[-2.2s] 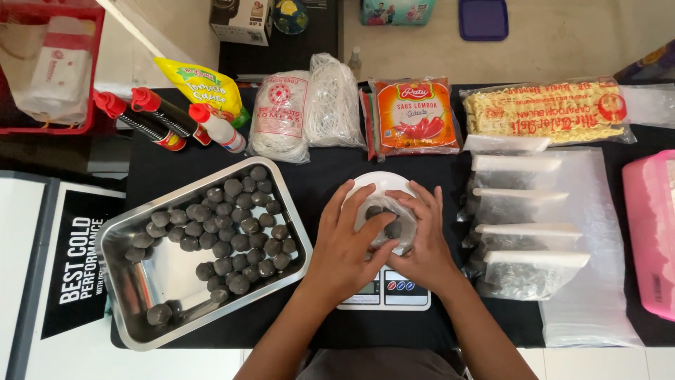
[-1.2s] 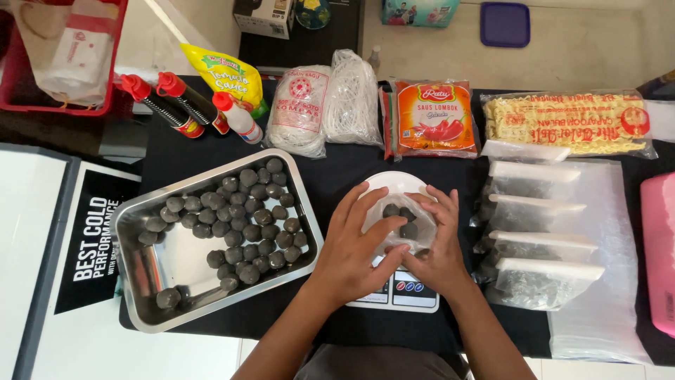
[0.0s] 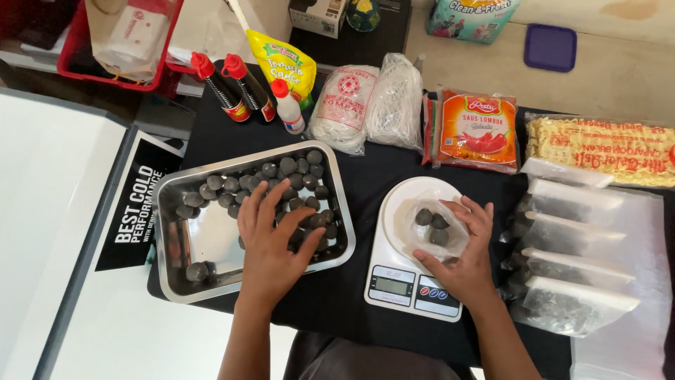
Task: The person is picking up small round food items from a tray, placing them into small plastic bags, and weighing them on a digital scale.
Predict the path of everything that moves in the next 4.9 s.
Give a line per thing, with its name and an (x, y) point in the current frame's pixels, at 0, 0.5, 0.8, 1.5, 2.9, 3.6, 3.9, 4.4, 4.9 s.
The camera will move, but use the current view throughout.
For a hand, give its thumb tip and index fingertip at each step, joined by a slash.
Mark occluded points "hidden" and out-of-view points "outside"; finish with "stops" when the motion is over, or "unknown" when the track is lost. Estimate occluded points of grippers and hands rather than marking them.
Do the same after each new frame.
dark round food ball: (316, 221) (325, 217) (360, 223) (426, 230) (426, 232) (426, 232) (426, 232) (426, 232) hidden
dark round food ball: (328, 215) (328, 215) (328, 215) (328, 215) (328, 215) (328, 215) (331, 198) (333, 197) (428, 225)
left hand: (322, 228)/(313, 212) (332, 226)/(319, 208) (368, 233)/(356, 211) (438, 241)/(432, 224) (399, 222)/(399, 205) (330, 217)/(324, 208) (334, 206)/(326, 190) (338, 204)/(327, 188) (435, 234)/(431, 211)

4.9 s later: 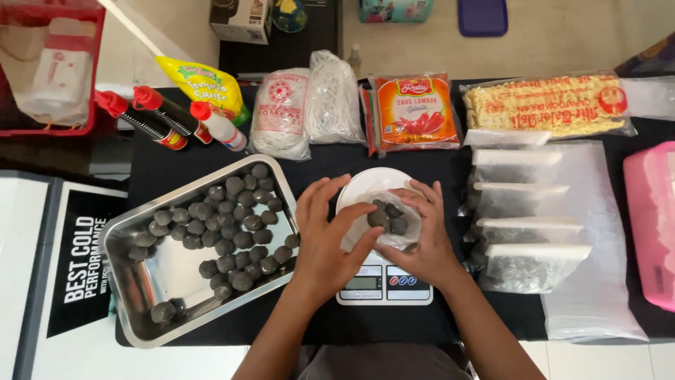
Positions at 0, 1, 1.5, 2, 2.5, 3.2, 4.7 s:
dark round food ball: (377, 218) (393, 216) (387, 216) (391, 216) (391, 216) (391, 216) hidden
dark round food ball: hidden hidden hidden hidden (199, 215) (203, 206) (380, 208)
left hand: (382, 227)/(373, 206) (404, 223)/(402, 203) (392, 220)/(391, 204) (246, 211)/(238, 200) (208, 218)/(191, 209) (209, 212)/(189, 203) (379, 214)/(380, 198)

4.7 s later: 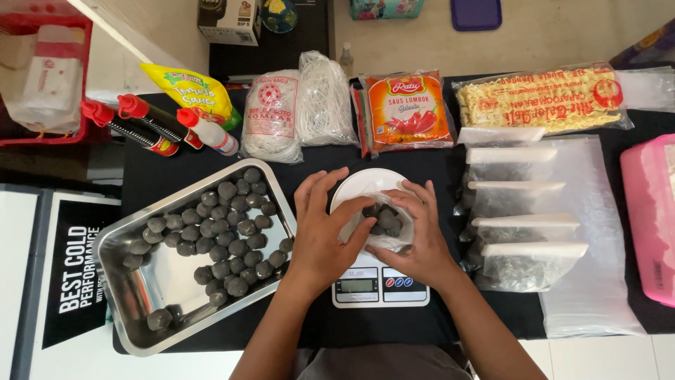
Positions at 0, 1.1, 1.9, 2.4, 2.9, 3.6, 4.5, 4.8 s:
dark round food ball: (247, 227) hidden (243, 228) (246, 215) (258, 211) (397, 217) (382, 214) hidden
left hand: (370, 217)/(370, 201) (306, 209)/(300, 194) (247, 231)/(227, 228) (245, 221)/(226, 213) (257, 218)/(239, 210) (408, 222)/(391, 207) (385, 214)/(378, 199) (366, 207)/(365, 195)

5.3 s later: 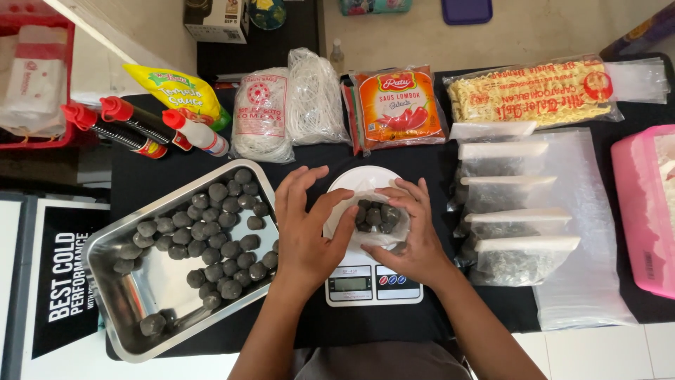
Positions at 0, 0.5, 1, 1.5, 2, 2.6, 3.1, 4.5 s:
dark round food ball: (250, 242) (250, 242) (250, 242) (244, 236) (239, 232) (287, 218) (373, 211) (369, 207)
left hand: (351, 204)/(350, 194) (296, 209)/(289, 197) (247, 245)/(232, 239) (244, 245)/(232, 239) (244, 240)/(226, 233) (290, 225)/(275, 211) (379, 218)/(371, 198) (362, 218)/(358, 197)

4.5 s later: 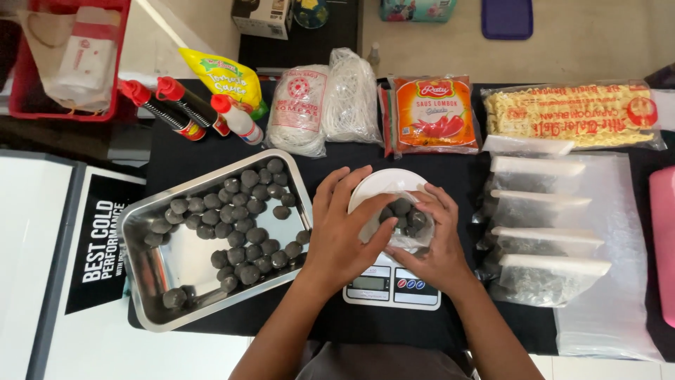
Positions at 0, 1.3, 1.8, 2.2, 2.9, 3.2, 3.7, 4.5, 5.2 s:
dark round food ball: (256, 234) (245, 224) (273, 211) (393, 222) (406, 224) (407, 226) (406, 231) stops
left hand: (393, 216)/(392, 196) (251, 230)/(236, 225) (276, 217)/(260, 210) (400, 233)/(386, 216) (406, 233)/(400, 215) (405, 234)/(400, 221) (408, 237)/(402, 223) (288, 208)/(283, 201) (240, 219)/(225, 212)

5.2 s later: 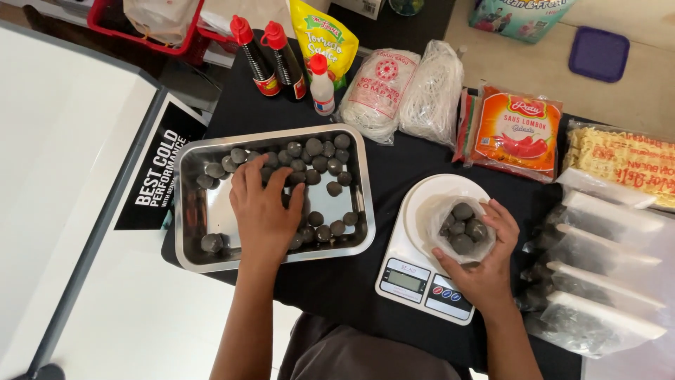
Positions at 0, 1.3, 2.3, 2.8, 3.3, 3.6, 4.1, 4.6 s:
small clear plastic bag: (463, 229) (467, 230) (467, 232) (477, 237) (479, 236) (488, 238) (479, 242) (474, 248)
dark round food ball: (296, 177) (474, 227) (466, 235) hidden hidden hidden hidden hidden
left hand: (298, 185)/(287, 173) (475, 235)/(478, 215) (445, 228)/(445, 216) (448, 232)/(456, 226) (459, 226)/(474, 220) (473, 223)/(494, 219) (446, 240)/(452, 232) (453, 251)/(471, 238)
right hand: (436, 249)/(487, 221) (437, 250)/(483, 221) (500, 248)/(486, 233) (506, 245)/(513, 255) (493, 253)/(502, 246) (513, 250)/(518, 219) (508, 246)/(527, 263) (498, 267)/(518, 244)

